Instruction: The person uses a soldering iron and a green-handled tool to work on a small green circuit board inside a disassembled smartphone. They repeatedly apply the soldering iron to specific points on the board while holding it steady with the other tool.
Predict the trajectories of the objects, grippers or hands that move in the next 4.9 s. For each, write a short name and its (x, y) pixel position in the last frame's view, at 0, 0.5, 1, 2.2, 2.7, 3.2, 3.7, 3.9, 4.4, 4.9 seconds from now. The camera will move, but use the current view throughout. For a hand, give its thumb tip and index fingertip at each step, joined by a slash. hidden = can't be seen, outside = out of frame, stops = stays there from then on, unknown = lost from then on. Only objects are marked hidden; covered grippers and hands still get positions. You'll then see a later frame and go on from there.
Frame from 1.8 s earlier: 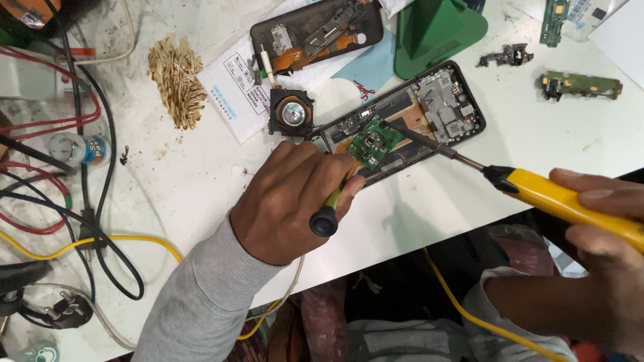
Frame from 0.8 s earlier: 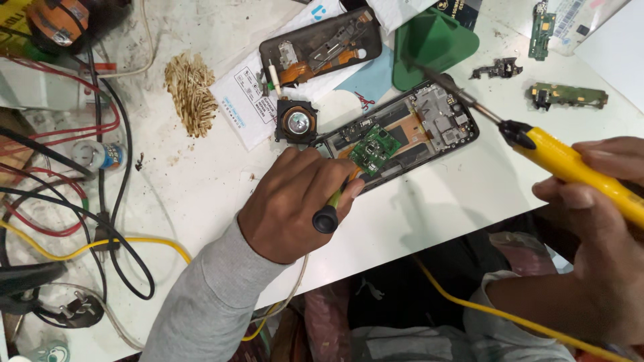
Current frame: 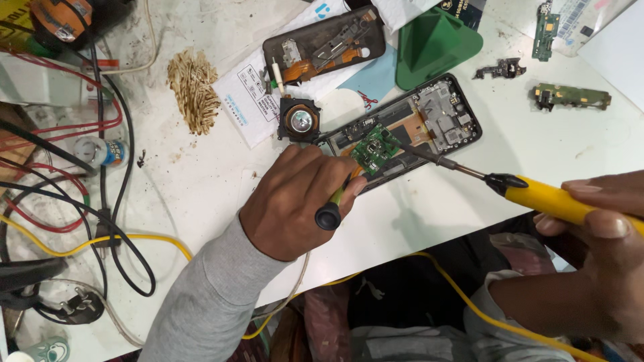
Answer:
yellow soldering iron: (534, 195) (534, 188) (527, 189) (501, 216) (522, 201) (566, 174) (574, 149) (569, 156) (571, 166) (594, 147)
green-handled precision screwdriver: (335, 199) (335, 200) (335, 201) (337, 205) (337, 204) (325, 214) (329, 223) (327, 224) (326, 224) (330, 216)
small green circuit board with orange flex cable: (375, 150) (375, 149) (375, 149) (374, 153) (382, 150) (414, 135) (414, 135) (414, 135) (414, 135) (410, 149)
left hand: (355, 182)/(345, 176) (356, 182)/(346, 175) (356, 183)/(346, 176) (358, 186)/(348, 179) (358, 184)/(351, 173) (358, 184)/(354, 164) (359, 199)/(351, 172) (359, 202)/(350, 174) (359, 200)/(350, 174) (365, 190)/(358, 173)
right hand: (584, 229)/(594, 192) (613, 211)/(586, 199) (605, 202)/(579, 195) (529, 260)/(535, 222) (607, 245)/(576, 203) outside/(613, 198) (626, 178)/(602, 168) (606, 183)/(597, 172) (597, 184)/(602, 174) (622, 183)/(602, 194)

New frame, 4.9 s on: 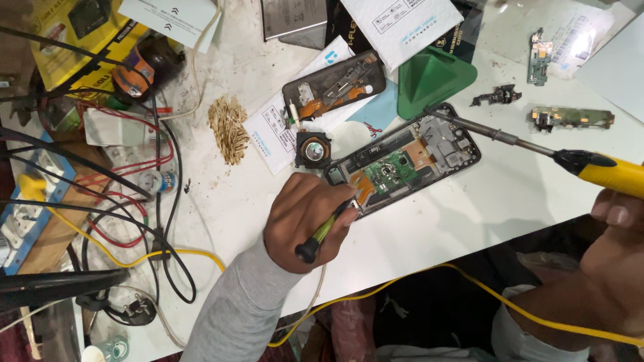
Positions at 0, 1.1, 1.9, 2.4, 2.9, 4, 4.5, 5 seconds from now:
yellow soldering iron: (600, 169) (540, 200) (524, 213) (514, 214) (515, 220) (523, 223) (524, 227) (547, 219)
green-handled precision screwdriver: (324, 228) (336, 216) stops
small green circuit board with orange flex cable: (389, 172) (383, 176) (383, 177) (380, 177) (377, 178) (375, 178) (376, 177) (376, 173)
right hand: (632, 204)/(613, 216) (641, 221)/(598, 217) (620, 241)/(585, 229) (593, 251)/(567, 234) (615, 253)/(577, 237) (637, 263)/(595, 245) (636, 261)/(598, 245) (637, 254)/(606, 238)

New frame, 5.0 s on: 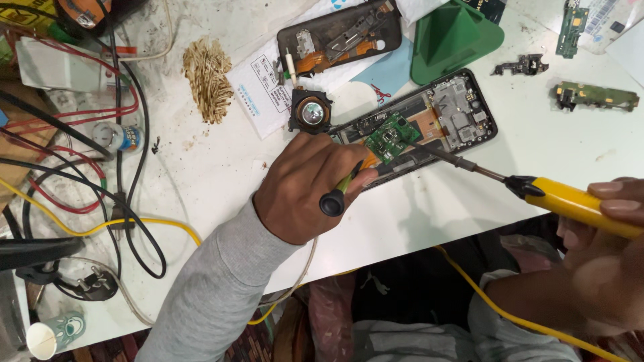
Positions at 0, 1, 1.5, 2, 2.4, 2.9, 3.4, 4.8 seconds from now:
yellow soldering iron: (551, 195) (526, 224) (517, 230) (567, 190) (557, 192) (542, 207) (576, 201) (558, 182)
right hand: (640, 232)/(609, 215) (598, 284)/(576, 244) (551, 266)/(565, 254) (598, 217)/(611, 208) (613, 211)/(615, 198) (642, 244)/(606, 225) (600, 224)/(628, 219) outside/(612, 196)

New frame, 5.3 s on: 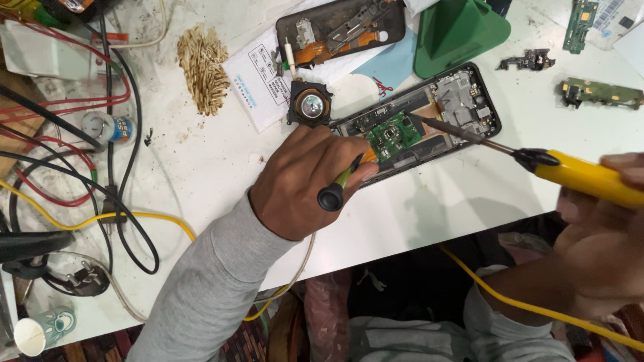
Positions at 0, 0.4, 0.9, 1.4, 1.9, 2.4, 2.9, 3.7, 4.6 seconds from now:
yellow soldering iron: (565, 170) (558, 164) (550, 164) (550, 170) (547, 168) (559, 170) (554, 170) (560, 167) (559, 165)
right hand: (615, 202)/(610, 185) (626, 199)/(608, 181) (633, 203)/(604, 185) (634, 201)/(599, 190) (637, 191)/(597, 188) (642, 202)/(601, 190) (643, 201)/(601, 188) outside/(601, 181) outside/(603, 181)

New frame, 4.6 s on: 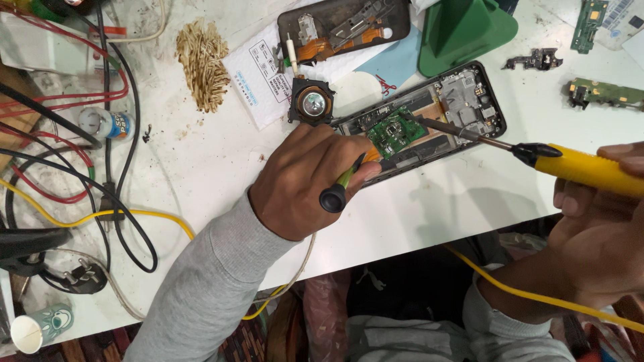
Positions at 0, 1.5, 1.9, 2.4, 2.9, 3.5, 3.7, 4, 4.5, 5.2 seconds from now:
yellow soldering iron: (563, 163) (583, 126) (581, 120) (617, 121) outside outside outside outside (580, 195) (532, 204)
right hand: outside/(608, 179) outside/(614, 142) outside/(615, 132) outside outside outside outside outside outside (633, 291)/(590, 231)

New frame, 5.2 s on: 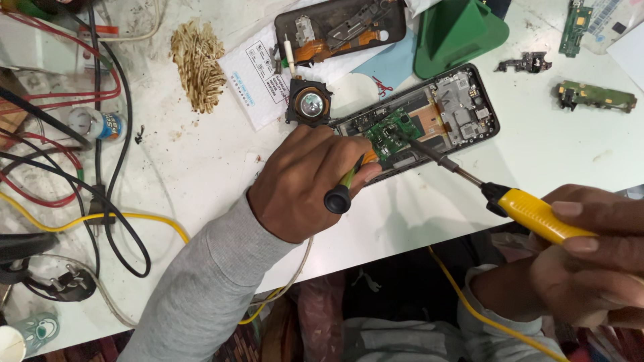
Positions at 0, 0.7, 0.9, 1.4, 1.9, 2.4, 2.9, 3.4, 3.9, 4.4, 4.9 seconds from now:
yellow soldering iron: (523, 208) (517, 199) (513, 177) (528, 178) (528, 182) (536, 187) (533, 184) (527, 182) (520, 179) (525, 184) (524, 188)
right hand: (623, 292)/(579, 234) (603, 260)/(577, 230) (620, 226)/(584, 205) (628, 214)/(592, 197) (629, 206)/(596, 201) (627, 219)/(603, 208) (637, 214)/(603, 201) outside/(600, 200) (643, 241)/(590, 194) outside/(596, 196) outside/(592, 202)

